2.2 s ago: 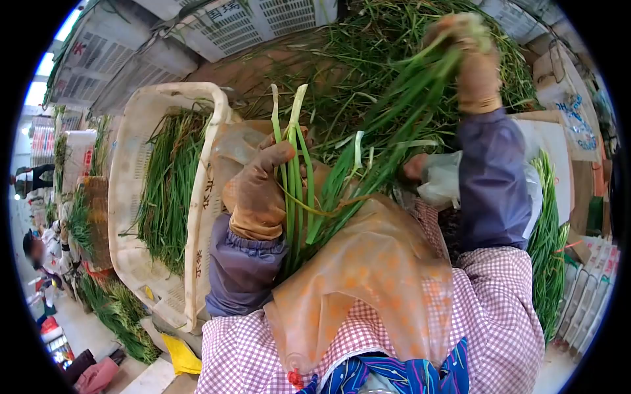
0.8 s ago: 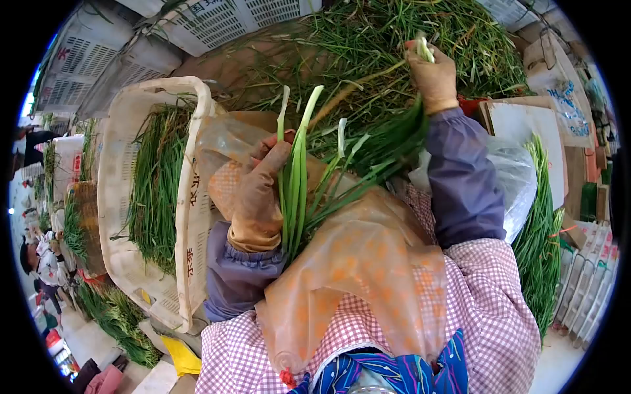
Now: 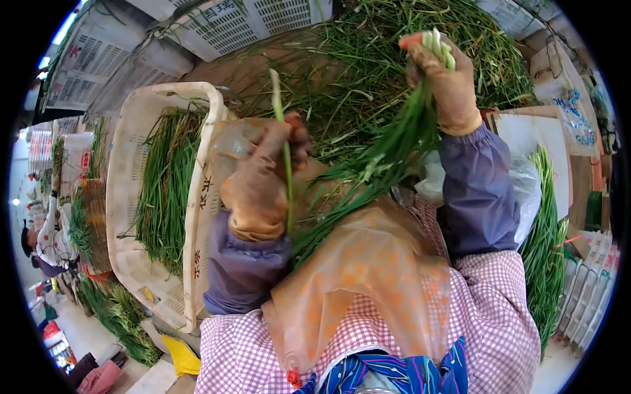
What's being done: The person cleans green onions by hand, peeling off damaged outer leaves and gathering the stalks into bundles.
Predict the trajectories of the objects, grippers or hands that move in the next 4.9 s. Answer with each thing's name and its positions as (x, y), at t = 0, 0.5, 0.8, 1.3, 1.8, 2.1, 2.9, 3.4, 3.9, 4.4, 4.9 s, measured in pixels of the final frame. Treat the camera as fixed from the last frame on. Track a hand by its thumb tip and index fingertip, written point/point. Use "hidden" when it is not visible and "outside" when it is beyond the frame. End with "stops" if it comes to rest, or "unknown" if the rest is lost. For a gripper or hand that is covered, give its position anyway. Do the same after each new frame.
bunch of trimmed green onions: (406, 133) (447, 73) (502, 63) (440, 69) (387, 81) (349, 91) (339, 131) (341, 141) (335, 135) (347, 146) (352, 153)
dry brown leaf: hidden hidden hidden hidden hidden hidden (353, 141) (332, 138) (334, 142) (390, 152) (409, 207)
left hand: (284, 127)/(293, 121) (338, 194)/(346, 174) (311, 60)/(308, 58) (481, 58)/(454, 22) (406, 27)/(401, 21) (305, 18)/(307, 18) (285, 75)/(292, 82) (298, 78)/(304, 82) (302, 90)/(310, 88) (310, 81)/(315, 89) (317, 78)/(318, 89)
right hand: (417, 45)/(409, 43) (536, 19)/(526, 16) (563, 36)/(554, 29) outside outside (365, 84)/(367, 36) (380, 142)/(378, 127) (374, 145)/(377, 147) (362, 157)/(354, 142) (379, 137)/(378, 138) (428, 212)/(423, 213)

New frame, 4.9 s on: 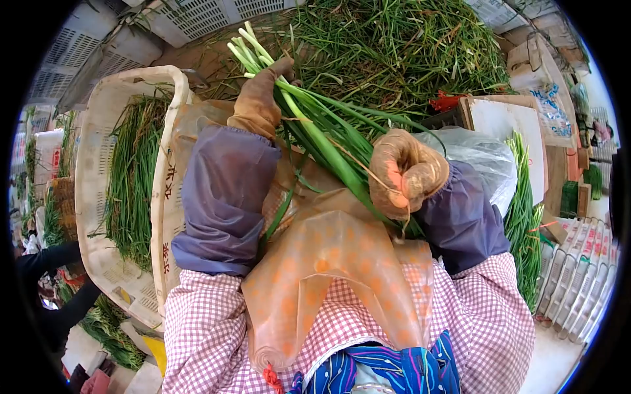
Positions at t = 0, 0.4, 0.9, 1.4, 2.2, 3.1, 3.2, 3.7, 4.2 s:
bunch of trimmed green onions: (320, 133) (326, 138) (320, 154) (328, 145) (327, 146) (328, 131) (337, 133) (321, 123) (322, 112)
left hand: (287, 56)/(286, 68) (281, 66)/(278, 78) (289, 66)/(289, 78) (297, 61)/(297, 72) (289, 55)/(290, 67) (287, 56)/(290, 66) (304, 57)/(310, 60) (289, 55)/(296, 50) (289, 54)/(293, 52)
right hand: (405, 190)/(400, 191) (483, 199)/(468, 193) (296, 129)/(291, 114) (458, 50)/(442, 42) (356, 130)/(357, 137) (551, 91)/(538, 92) (493, 71)/(478, 72) (374, 130)/(376, 130) (446, 36)/(433, 17)

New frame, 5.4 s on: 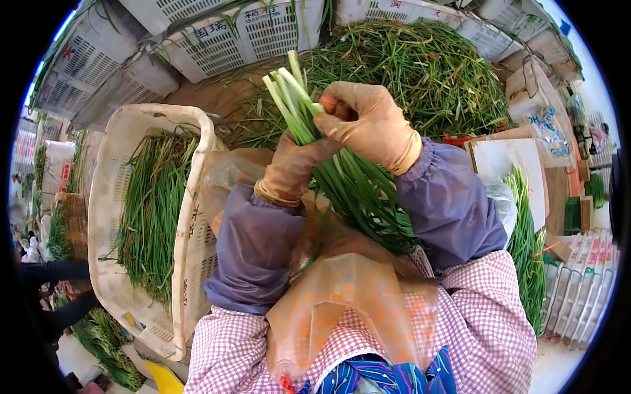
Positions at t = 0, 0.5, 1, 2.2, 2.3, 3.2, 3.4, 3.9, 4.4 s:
bunch of trimmed green onions: (340, 172) (344, 169) (366, 137) (589, 265) (573, 243) (525, 233) (529, 233) (521, 235) (517, 241)
large loose bundle of green onions: (525, 227) (525, 227) (525, 227) (525, 227) (525, 227) (524, 241) (527, 239) (522, 239) (516, 245)
left hand: (338, 136)/(336, 118) (337, 117)/(337, 103) (350, 106)/(354, 59) (522, 171)/(522, 162) (532, 193)/(531, 185) (512, 201)/(504, 192) (507, 208)/(501, 198) (508, 203)/(502, 202) (530, 217)/(548, 205)
right hand: (320, 117)/(327, 112) (306, 57)/(308, 51) (409, 34)/outside (580, 261)/(588, 247) (562, 254)/(577, 239) (509, 239)/(531, 219) (519, 233)/(535, 214) (517, 205)/(529, 198) (518, 198)/(531, 194)

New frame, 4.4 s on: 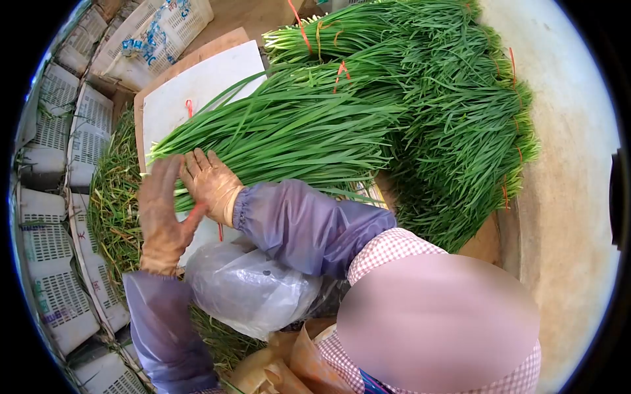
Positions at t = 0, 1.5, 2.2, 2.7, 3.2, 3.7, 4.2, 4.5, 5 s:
large loose bundle of green onions: (276, 138) (199, 196) hidden hidden hidden hidden hidden hidden hidden
left hand: (204, 201)/(171, 159) (216, 376)/(207, 365) outside outside outside outside outside outside outside
right hand: (197, 190)/(183, 160) (184, 249)/(147, 237) outside outside outside outside outside outside outside

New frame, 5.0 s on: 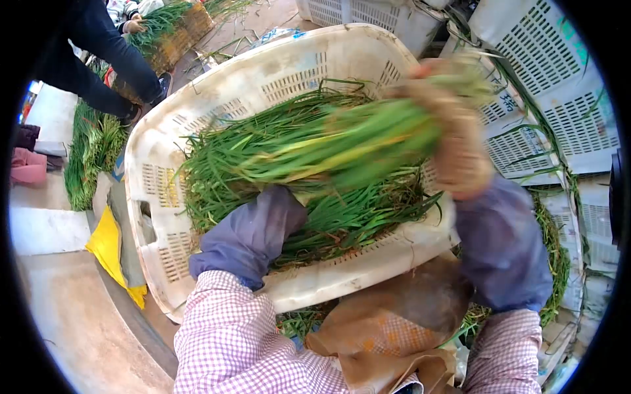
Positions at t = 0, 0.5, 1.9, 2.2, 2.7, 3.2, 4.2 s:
bunch of untrimmed green onions: (355, 143) (588, 272) (449, 361) (427, 319) (486, 298) (494, 279) (451, 259)
left hand: (345, 180)/(348, 155) (306, 173)/(300, 157) (474, 360)/(460, 351) (453, 322)/(449, 314) (460, 338)/(456, 327) (478, 331)/(470, 315) (470, 220)/(476, 212)

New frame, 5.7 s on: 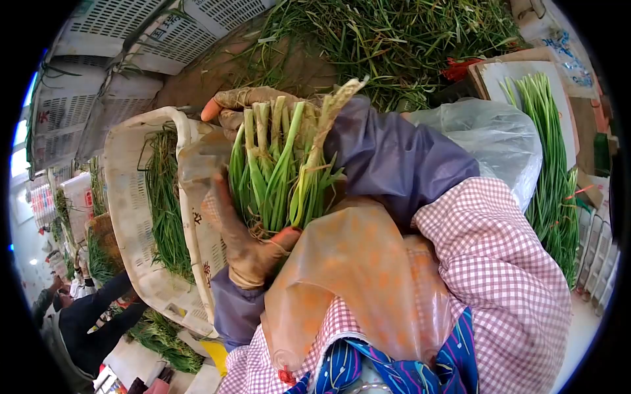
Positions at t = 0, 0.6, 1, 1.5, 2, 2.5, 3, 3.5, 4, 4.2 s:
bunch of untrimmed green onions: (279, 182) (304, 175) (304, 182) (315, 179) (296, 174) (287, 182) (283, 182) (274, 187) (277, 186) (282, 184)
yellow onion leaf: hidden (296, 150) (298, 166) (263, 67) hidden hidden hidden hidden hidden hidden
left hand: (295, 235)/(228, 176) (282, 186)/(295, 162) (268, 185)/(289, 164) (310, 223)/(293, 166) (273, 217)/(290, 178) (257, 220)/(276, 191) (267, 220)/(269, 182) (260, 223)/(266, 175) (268, 205)/(246, 157) (268, 207)/(256, 167)
right hand: (234, 99)/(213, 117) (323, 86)/(314, 61) (313, 130)/(319, 99) (316, 69)/(313, 81) (360, 83)/(358, 77) (420, 28)/(423, 18) (368, 108)/(366, 99) (293, 128)/(278, 110) (268, 149)/(273, 155) (277, 143)/(284, 151)

